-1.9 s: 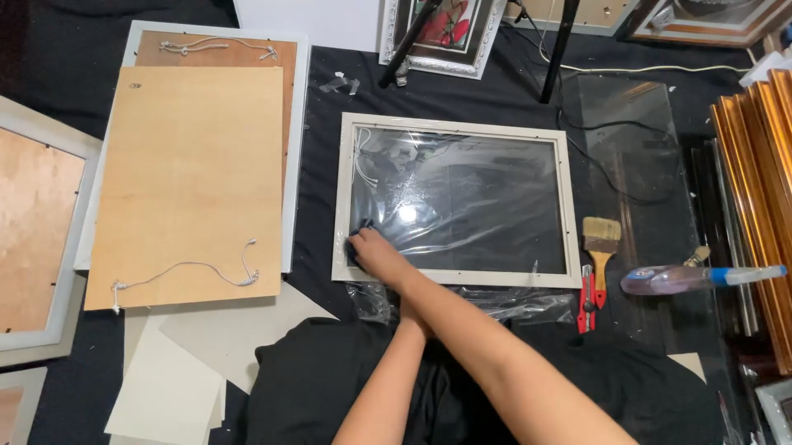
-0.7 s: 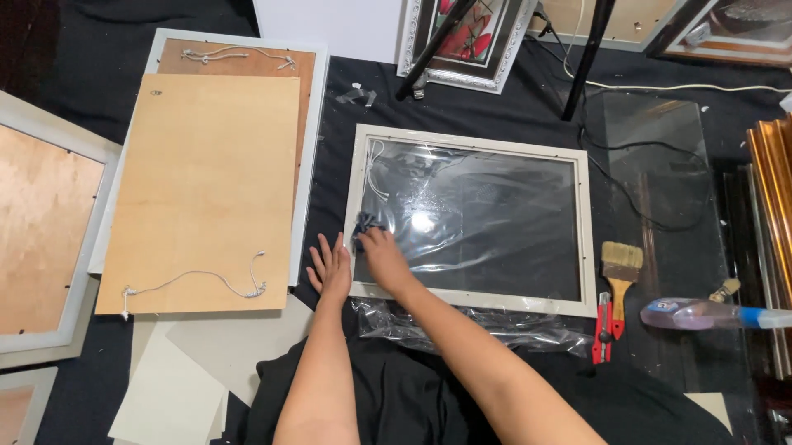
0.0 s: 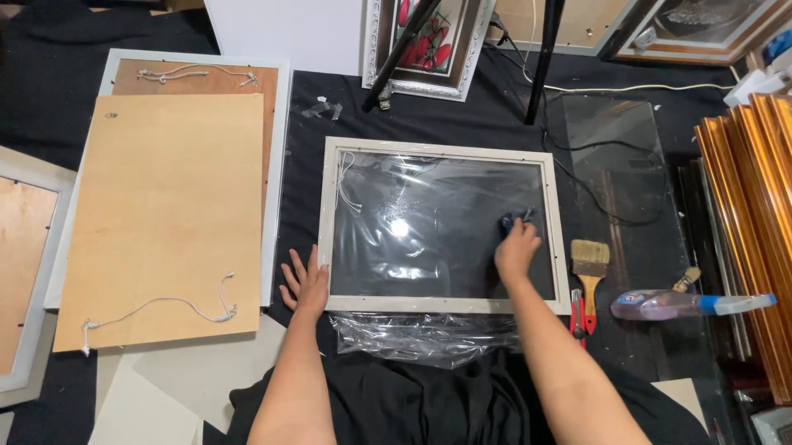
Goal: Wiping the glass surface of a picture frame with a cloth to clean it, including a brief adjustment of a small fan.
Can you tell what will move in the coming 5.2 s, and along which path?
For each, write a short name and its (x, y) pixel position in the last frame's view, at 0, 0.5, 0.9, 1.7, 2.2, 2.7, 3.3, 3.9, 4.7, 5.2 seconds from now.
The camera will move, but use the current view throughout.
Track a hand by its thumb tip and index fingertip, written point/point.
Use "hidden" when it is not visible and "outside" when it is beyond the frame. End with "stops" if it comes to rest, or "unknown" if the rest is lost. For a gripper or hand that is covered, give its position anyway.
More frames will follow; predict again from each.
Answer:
dark blue cloth: (516, 222) (367, 207) (525, 196) (476, 176) (523, 176) (528, 174) (451, 165) (345, 175) (384, 282) (551, 279)
cream picture frame with plastic-wrapped glass: (442, 225) (446, 226) (441, 225) (443, 225) (443, 224) (442, 225) (442, 222) (442, 225) (443, 234) (451, 246)
left hand: (323, 266)/(314, 247) (323, 268)/(315, 248) (323, 264)/(315, 247) (324, 266)/(316, 247) (321, 268)/(315, 247) (322, 266)/(315, 247) (322, 267)/(316, 246) (322, 269)/(315, 249) (328, 288)/(309, 266) (353, 317)/(347, 302)
right hand: (514, 242)/(518, 220) (381, 217)/(368, 198) (530, 211)/(534, 192) (490, 189)/(480, 169) (520, 184)/(532, 167) (529, 185)/(541, 166) (446, 175)/(457, 160) (348, 191)/(341, 171) (403, 297)/(383, 278) (573, 302)/(570, 283)

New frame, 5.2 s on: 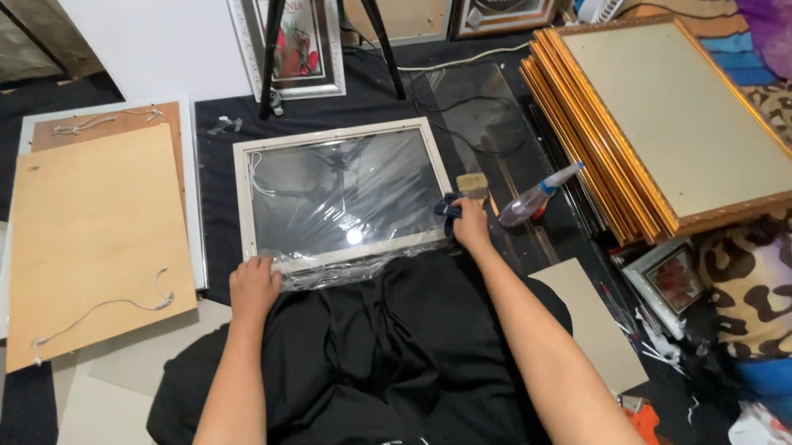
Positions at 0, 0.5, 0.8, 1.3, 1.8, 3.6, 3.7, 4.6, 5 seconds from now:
dark blue cloth: (448, 211) (437, 235) (429, 229) (449, 193) (454, 202) stops
cream picture frame with plastic-wrapped glass: (343, 194) (339, 191) (325, 189) (311, 187) (304, 193) (357, 136) stops
small white desk fan: (596, 9) (596, 9) (596, 9) (596, 9) (596, 9) (585, 1) outside outside outside
left hand: (277, 272)/(270, 262) (340, 259)/(346, 246) (325, 255)/(322, 245) (330, 212)/(327, 210) (425, 167)/(420, 156) (438, 130)/(433, 113) stops
right hand: (459, 218)/(454, 204) (438, 233)/(451, 219) (436, 227)/(440, 209) (459, 189)/(462, 172) (469, 117)/(474, 104) outside unknown

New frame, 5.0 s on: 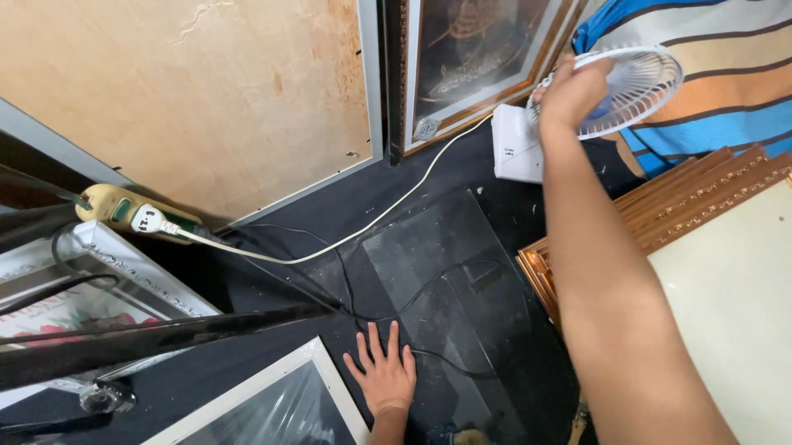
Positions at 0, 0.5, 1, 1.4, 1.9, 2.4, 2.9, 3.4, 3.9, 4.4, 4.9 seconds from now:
small white desk fan: (582, 101) (554, 124) (542, 124) (542, 133) (545, 128) (551, 116) (536, 104) (540, 93) (527, 115) (531, 91) (533, 89)
right hand: (576, 57)/(581, 65) (674, 92)/(663, 59) (626, 96)/(615, 83) (576, 116)/(594, 87) (494, 184)/(501, 177) (510, 182)/(524, 181) (506, 188)/(512, 182) (509, 178)/(514, 174) (502, 189)/(512, 182) (513, 177)/(523, 176) (518, 173)/(538, 192)

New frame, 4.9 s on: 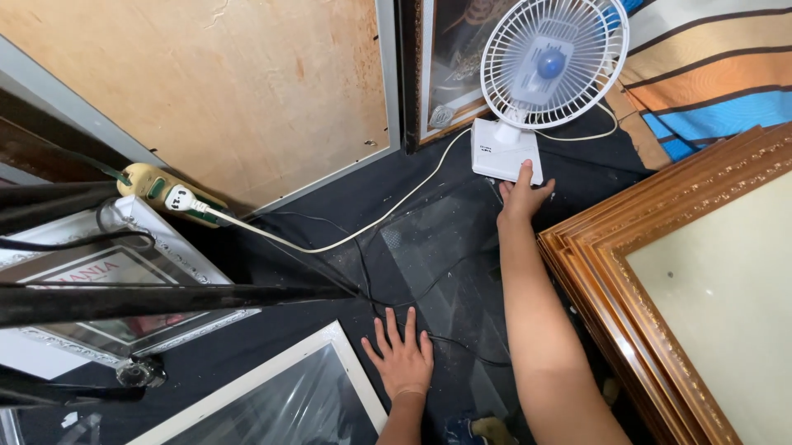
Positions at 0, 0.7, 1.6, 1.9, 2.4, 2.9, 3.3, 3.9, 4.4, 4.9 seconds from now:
cream picture frame with plastic-wrapped glass: (287, 405) (287, 405) (287, 405) (287, 405) (289, 354) (293, 352) (298, 357) (310, 353) (304, 360) (313, 356)
small white desk fan: (544, 77) (527, 120) stops
left hand: (425, 333)/(410, 307) (418, 408)/(405, 374) outside outside outside outside outside outside outside outside
right hand: (531, 162)/(553, 182) (510, 364)/(496, 350) outside outside outside outside outside outside outside (464, 430)/(458, 429)

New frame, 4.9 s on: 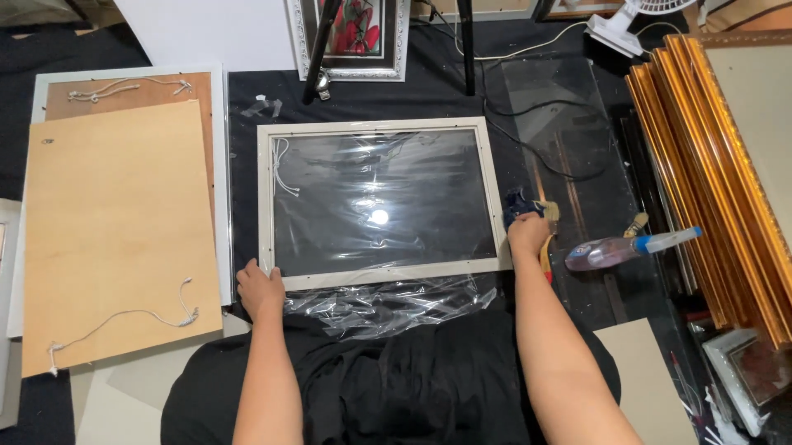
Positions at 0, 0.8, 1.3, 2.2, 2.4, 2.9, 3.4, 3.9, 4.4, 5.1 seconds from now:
dark blue cloth: (519, 208) (486, 204) (330, 241) (321, 217) (293, 224) (426, 175) (366, 169) (347, 149) (290, 147) (467, 134)
left hand: (271, 268)/(253, 262) (275, 263)/(255, 268) (345, 304)/(342, 309) (270, 244)/(256, 231) (269, 246)/(257, 231) (280, 244)/(259, 230) stops
right hand: (524, 220)/(518, 221) (498, 198)/(501, 195) (340, 252)/(331, 243) (334, 232)/(331, 209) (313, 237)/(299, 218) (421, 191)/(428, 175) (381, 183)/(375, 165) (348, 171)/(348, 154) (304, 160)/(292, 148) (468, 150)/(472, 132)

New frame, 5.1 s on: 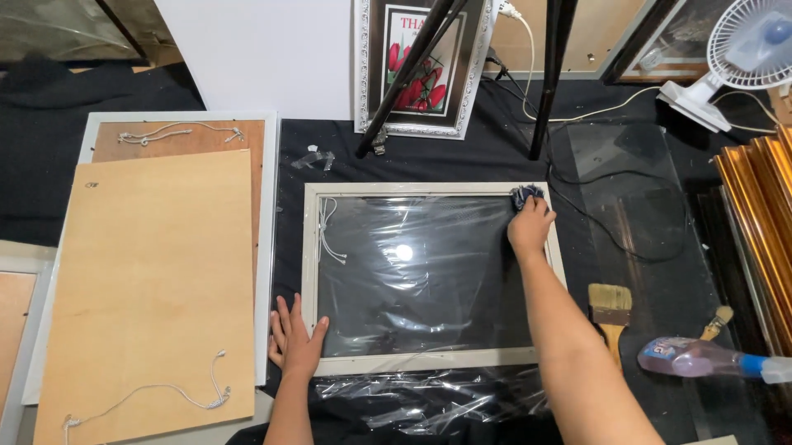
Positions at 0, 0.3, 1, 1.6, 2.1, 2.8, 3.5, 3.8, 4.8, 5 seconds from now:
dark blue cloth: (526, 198) (440, 199) (523, 252) (323, 275) (461, 261) (480, 294) (347, 327) (361, 333) (403, 333) (480, 326)
left hand: (324, 317)/(297, 294) (324, 316)/(298, 294) (326, 315)/(300, 293) (313, 314)/(298, 295) (306, 313)/(298, 293) (310, 309)/(301, 290) (310, 311)/(300, 292) (307, 311)/(299, 292) (333, 318)/(298, 293) (329, 315)/(299, 293)
right hand: (525, 214)/(529, 194) (434, 217)/(438, 198) (517, 263)/(515, 243) (325, 301)/(316, 280) (462, 278)/(460, 257) (482, 293)/(486, 289) (356, 343)/(353, 334) (372, 343)/(370, 342) (415, 341)/(412, 343) (492, 336)/(485, 336)

